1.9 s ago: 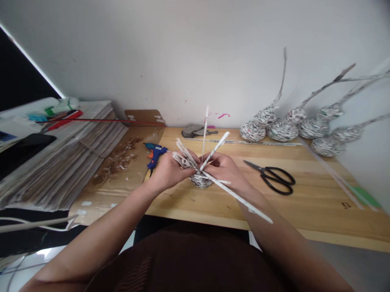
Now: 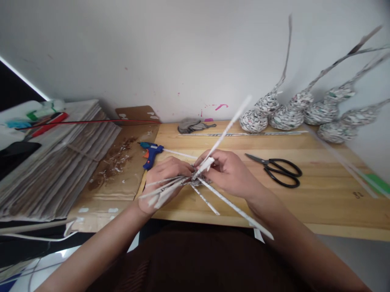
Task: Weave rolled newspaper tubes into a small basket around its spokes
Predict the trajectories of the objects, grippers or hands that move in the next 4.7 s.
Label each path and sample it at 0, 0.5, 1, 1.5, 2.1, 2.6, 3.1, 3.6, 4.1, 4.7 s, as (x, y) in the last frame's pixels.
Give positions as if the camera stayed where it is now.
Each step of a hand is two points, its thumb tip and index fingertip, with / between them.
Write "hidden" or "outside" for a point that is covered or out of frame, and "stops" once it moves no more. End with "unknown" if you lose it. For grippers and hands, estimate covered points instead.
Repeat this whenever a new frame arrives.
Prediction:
small woven newspaper basket with spokes: (196, 175) (190, 164) (190, 167) (192, 186) (190, 180) stops
left hand: (189, 180)/(193, 178) (187, 186)/(196, 180) (188, 179)/(189, 177) (184, 177)/(188, 175) (177, 167)/(182, 164) (182, 167)/(186, 162) (189, 164)/(187, 162) (189, 162)/(189, 162) (186, 166)/(190, 164) (184, 166)/(191, 166)
right hand: (199, 167)/(198, 169) (200, 166)/(199, 168) (197, 171)/(197, 173) (196, 180)/(193, 180) (189, 171)/(188, 167) (196, 160)/(197, 166) (191, 165)/(193, 164) (198, 164)/(195, 162) (197, 159)/(200, 159) (197, 167)/(190, 162)

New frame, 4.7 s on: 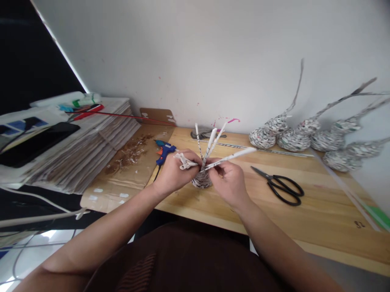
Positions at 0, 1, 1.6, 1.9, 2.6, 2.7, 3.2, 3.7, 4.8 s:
black-handled scissors: (277, 183) (277, 183) (277, 183) (277, 183) (277, 183) (277, 183) (277, 183) (277, 183) (288, 180)
left hand: (196, 165)/(203, 166) (200, 167)/(198, 160) (197, 172)/(192, 166) (198, 172)/(193, 168) (199, 169)/(197, 168) (200, 168)/(197, 167) (201, 165)/(199, 162) (202, 166)/(199, 165) (203, 164)/(203, 162)
right hand: (208, 168)/(203, 163) (205, 165)/(205, 167) (203, 170)/(202, 171) (203, 169)/(202, 171) (205, 165)/(207, 167) (205, 164)/(207, 166) (205, 163)/(208, 165) (206, 162)/(210, 161) (278, 188)/(285, 184)

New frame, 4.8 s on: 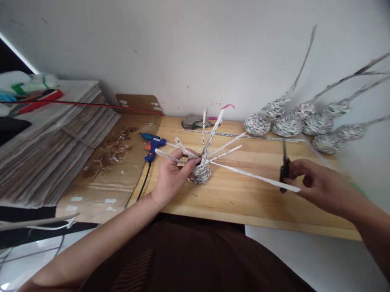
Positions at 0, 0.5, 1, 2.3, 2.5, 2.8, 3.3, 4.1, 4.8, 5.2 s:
black-handled scissors: (285, 168) (242, 200) (233, 192) (226, 194) (226, 194) (229, 187) (226, 191) (251, 188) (248, 166) (248, 166)
right hand: (277, 177)/(282, 172) (238, 206)/(236, 224) (228, 182)/(221, 214) (220, 186)/(214, 212) (218, 186)/(215, 211) (222, 175)/(217, 207) (216, 184)/(221, 212) (249, 194)/(253, 196) unknown

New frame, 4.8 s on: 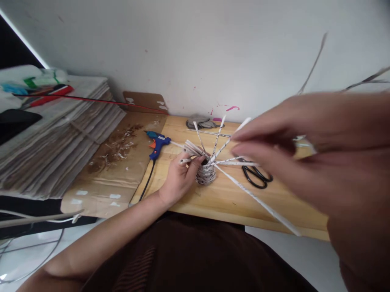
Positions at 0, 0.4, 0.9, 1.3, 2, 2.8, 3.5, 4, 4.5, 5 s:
left hand: (202, 158)/(206, 157) (203, 157)/(204, 162) (204, 158)/(208, 158) (204, 154)/(208, 157) (204, 153)/(208, 157) (204, 162)/(209, 158) (197, 162)/(201, 159) (199, 165)/(202, 167) (197, 163)/(201, 166) (195, 164)/(199, 166)

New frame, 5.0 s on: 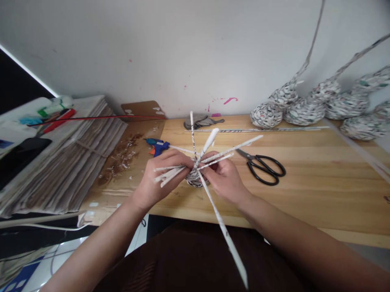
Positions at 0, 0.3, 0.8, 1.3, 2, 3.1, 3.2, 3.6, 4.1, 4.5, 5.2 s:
left hand: (189, 167)/(194, 168) (189, 167)/(194, 168) (186, 167)/(195, 163) (187, 163)/(190, 156) (191, 168)/(194, 161) (196, 162)/(194, 154) (196, 163)/(195, 153) (197, 163)/(198, 151) (193, 164)/(197, 160) (196, 173)/(200, 164) (188, 177)/(196, 172)
right hand: (195, 165)/(200, 164) (193, 169)/(202, 169) (198, 178)/(201, 181) (198, 174)/(197, 163) (204, 174)/(193, 170) (204, 159)/(205, 165) (201, 162)/(203, 163) (200, 161)/(203, 160) (206, 159)/(203, 159) (203, 157)/(204, 158) (202, 161)/(202, 162)

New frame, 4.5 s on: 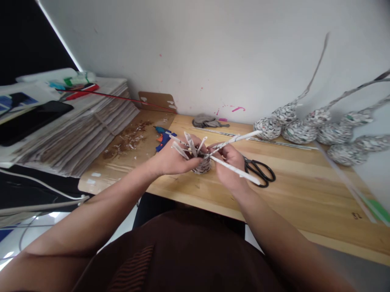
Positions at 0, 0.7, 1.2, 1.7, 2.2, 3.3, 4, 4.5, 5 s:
small woven newspaper basket with spokes: (202, 164) (200, 163) (199, 163) (198, 164) (199, 163) (198, 160) (196, 161) (196, 160) (193, 152)
left hand: (202, 160)/(206, 153) (195, 162)/(203, 158) (199, 156)/(205, 156) (196, 157)/(199, 156) (198, 159)/(199, 160) (195, 157)/(193, 157) (196, 158)/(195, 155) (195, 157)/(188, 158) (192, 158)/(188, 155)
right hand: (210, 149)/(210, 150) (209, 151)/(208, 152) (209, 148)/(207, 148) (205, 151)/(205, 150) (203, 150)/(203, 150) (202, 149)/(196, 149) (201, 157)/(189, 152) (203, 157)/(194, 144) (198, 153)/(196, 153)

